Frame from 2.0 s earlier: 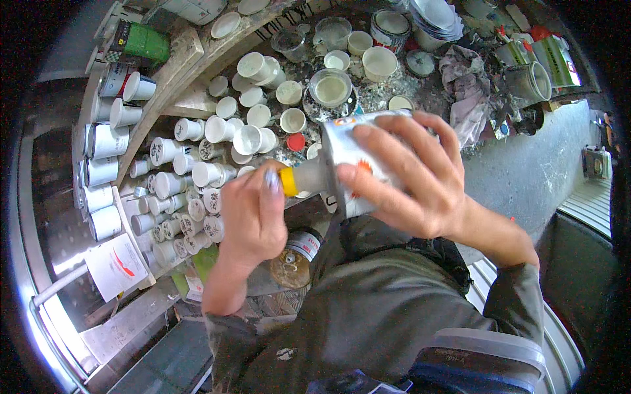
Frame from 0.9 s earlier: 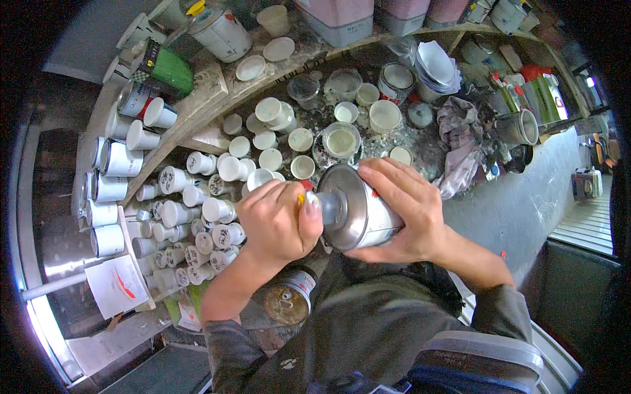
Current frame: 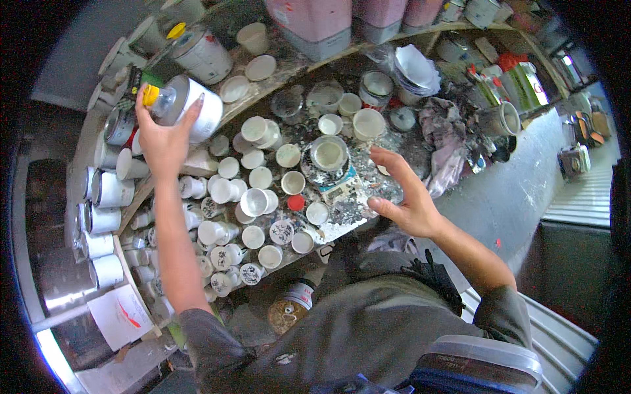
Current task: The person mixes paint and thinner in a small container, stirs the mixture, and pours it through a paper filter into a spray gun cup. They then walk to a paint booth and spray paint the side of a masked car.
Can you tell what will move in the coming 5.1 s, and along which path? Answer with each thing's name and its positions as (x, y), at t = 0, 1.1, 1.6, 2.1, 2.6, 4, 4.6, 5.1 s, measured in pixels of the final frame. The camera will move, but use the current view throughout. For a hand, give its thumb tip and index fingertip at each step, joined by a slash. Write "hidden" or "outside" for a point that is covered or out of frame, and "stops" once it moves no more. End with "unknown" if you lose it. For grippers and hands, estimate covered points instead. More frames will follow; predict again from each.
stained pinkish rag: (444, 143) (444, 143) (437, 149) (431, 150) (430, 149) (436, 137) stops
flat metal mixing spatula: hidden hidden hidden hidden hidden (459, 149) (471, 187) (471, 187)
left hand: (201, 105)/(149, 87) (425, 200)/(424, 180) (434, 129)/(415, 126) (413, 162)/(413, 161) (422, 144)/(427, 145) (423, 138)/(420, 126) (348, 68)/(349, 65) (333, 68)/(330, 62)
right hand: (370, 205)/(375, 156) (453, 86)/(464, 89) (475, 70)/(475, 69) (463, 161)/(466, 158) (443, 165)/(441, 165) (454, 148)/(458, 149) (469, 188)/(472, 185) (468, 188)/(472, 185)

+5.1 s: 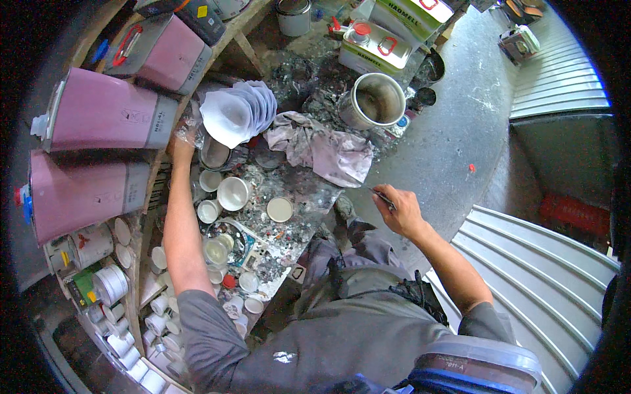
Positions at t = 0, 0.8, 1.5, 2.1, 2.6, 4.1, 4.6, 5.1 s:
flat metal mixing spatula: (377, 194) (366, 168) (323, 187) (219, 244) (215, 245) (218, 236) (213, 236) (215, 251)
white paper cone filter: hidden (358, 96) (387, 102) stops
left hand: (193, 130)/(188, 124) (352, 175)/(359, 161) (258, 257)/(231, 270) (239, 230)/(211, 236) (239, 233)/(208, 238) (240, 233)/(209, 231) (245, 234)/(212, 228) (243, 247)/(204, 235)
right hand: (374, 198)/(377, 191) (361, 171)/(361, 163) (330, 185)/(323, 176) (221, 249)/(216, 242) (219, 251)/(214, 245) (220, 242)/(217, 232) (215, 246)/(218, 232) (219, 257)/(214, 251)

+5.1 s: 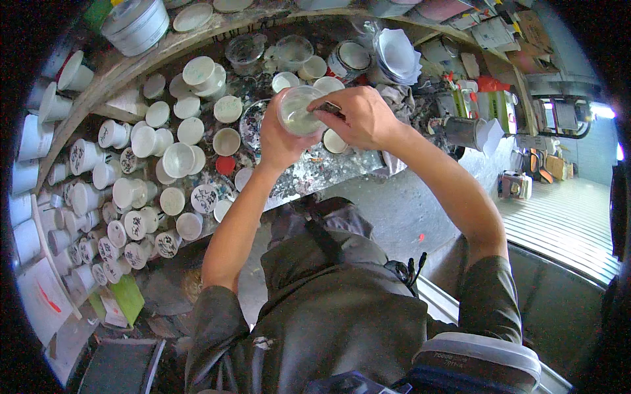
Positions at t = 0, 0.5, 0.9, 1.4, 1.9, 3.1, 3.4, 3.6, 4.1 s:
flat metal mixing spatula: (321, 108) (402, 102) (478, 123) (518, 146) (545, 152) (545, 154) (545, 156) (547, 156) (545, 166)
clear plastic mixing cup: (302, 111) (388, 118) (481, 144) (515, 163) (525, 160) (532, 163) (535, 165) (532, 165) (531, 171)
left hand: (321, 134)/(294, 91) (382, 142)/(368, 83) (448, 156)/(448, 97) (487, 168)/(486, 116) (498, 165)/(497, 116) (503, 168)/(507, 117) (508, 171)/(508, 117) (504, 171)/(505, 117) (503, 176)/(505, 125)
right hand: (321, 116)/(315, 108) (399, 109)/(392, 95) (480, 134)/(478, 117) (519, 155)/(520, 148) (544, 163)/(540, 151) (546, 163)/(545, 153) (546, 164)/(545, 154) (548, 162)/(547, 155) (548, 172)/(545, 162)

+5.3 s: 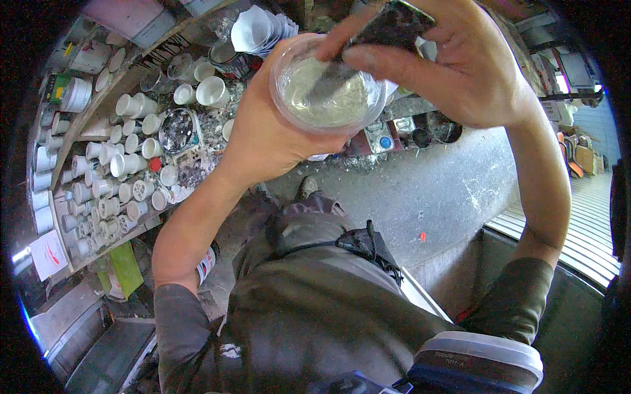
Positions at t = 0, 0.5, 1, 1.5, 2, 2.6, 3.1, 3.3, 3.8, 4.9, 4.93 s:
flat metal mixing spatula: (357, 54) (344, 48) (332, 21) (351, 21) (354, 13) (335, 27) (329, 9) (336, 23) (357, 17) (443, 49) (445, 52)
clear plastic mixing cup: (327, 87) (305, 73) (294, 69) (295, 64) (302, 70) (301, 67) (298, 61) (299, 59) (303, 56) (313, 42) (312, 41)
left hand: (349, 136)/(320, 44) (330, 121)/(304, 35) (326, 110)/(296, 27) (323, 105)/(295, 28) (331, 109)/(303, 29) (330, 107)/(299, 28) (324, 99)/(298, 24) (326, 98)/(299, 24) (327, 96)/(302, 22) (327, 79)/(319, 16) (327, 78)/(319, 15)
right hand: (378, 62)/(358, 46) (355, 60)/(370, 49) (347, 38)/(381, 31) (348, 28)/(378, 26) (372, 44)/(396, 37) (342, 43)/(364, 36) (339, 30)/(364, 26) (349, 31)/(377, 33) (352, 19)/(381, 27) (487, 52)/(471, 46) (479, 54)/(464, 49)

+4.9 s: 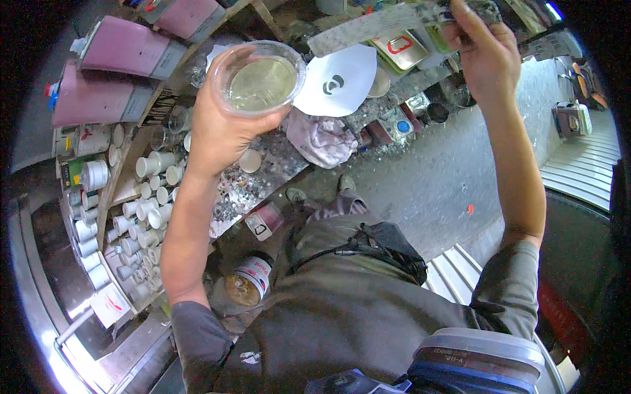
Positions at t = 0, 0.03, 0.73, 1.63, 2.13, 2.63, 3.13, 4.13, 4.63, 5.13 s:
flat metal mixing spatula: (399, 22) (404, 24) (391, 73) (408, 79) (415, 84) (421, 87) (419, 86) (428, 119) (362, 100) (407, 148)
clear plastic mixing cup: (258, 80) (258, 79) (277, 74) (285, 67) (291, 68) (293, 66) (294, 67) (298, 68) (300, 69) (303, 67)
left hand: (289, 110)/(254, 50) (288, 109)/(253, 49) (289, 103)/(273, 46) (285, 91)/(288, 37) (285, 88)/(297, 36) (287, 86)/(301, 34) (287, 75)/(310, 33) (286, 66)/(313, 38) (289, 65)/(312, 42) (295, 61)/(317, 40)
right hand: (450, 4)/(431, 4) (442, 11)/(425, 10) (402, 70)/(395, 59) (429, 79)/(421, 66) (437, 86)/(428, 75) (442, 90)/(433, 80) (447, 91)/(435, 80) (460, 141)/(447, 124) (392, 146)/(374, 127) (417, 183)/(413, 171)

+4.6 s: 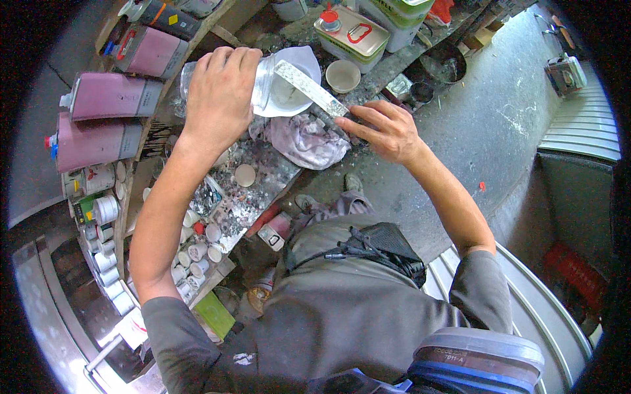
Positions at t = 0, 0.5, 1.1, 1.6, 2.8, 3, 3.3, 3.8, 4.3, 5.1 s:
flat metal mixing spatula: (320, 97) (379, 133) (382, 135) (378, 140) (401, 141) (310, 153) (241, 168) (208, 153) (202, 150) (202, 150)
clear plastic mixing cup: (251, 83) (253, 80) (221, 57) (208, 44) (205, 99) (223, 151) (189, 198) (199, 233) (196, 235) (191, 239)
left hand: (242, 82)/(255, 56) (245, 78)/(258, 52) (264, 76)/(281, 53) (268, 68)/(287, 46) (217, 107)/(199, 83) (244, 166)/(211, 134) (209, 205)/(180, 191) (211, 236)/(192, 225) unknown
right hand: (365, 135)/(340, 120) (402, 168)/(393, 156) (402, 171)/(393, 158) (398, 175)/(388, 160) (433, 175)/(435, 153) (399, 175)/(388, 153) (324, 161)/(317, 159) (241, 153)/(243, 152) (240, 134)/(249, 124) (120, 75)/(122, 17)

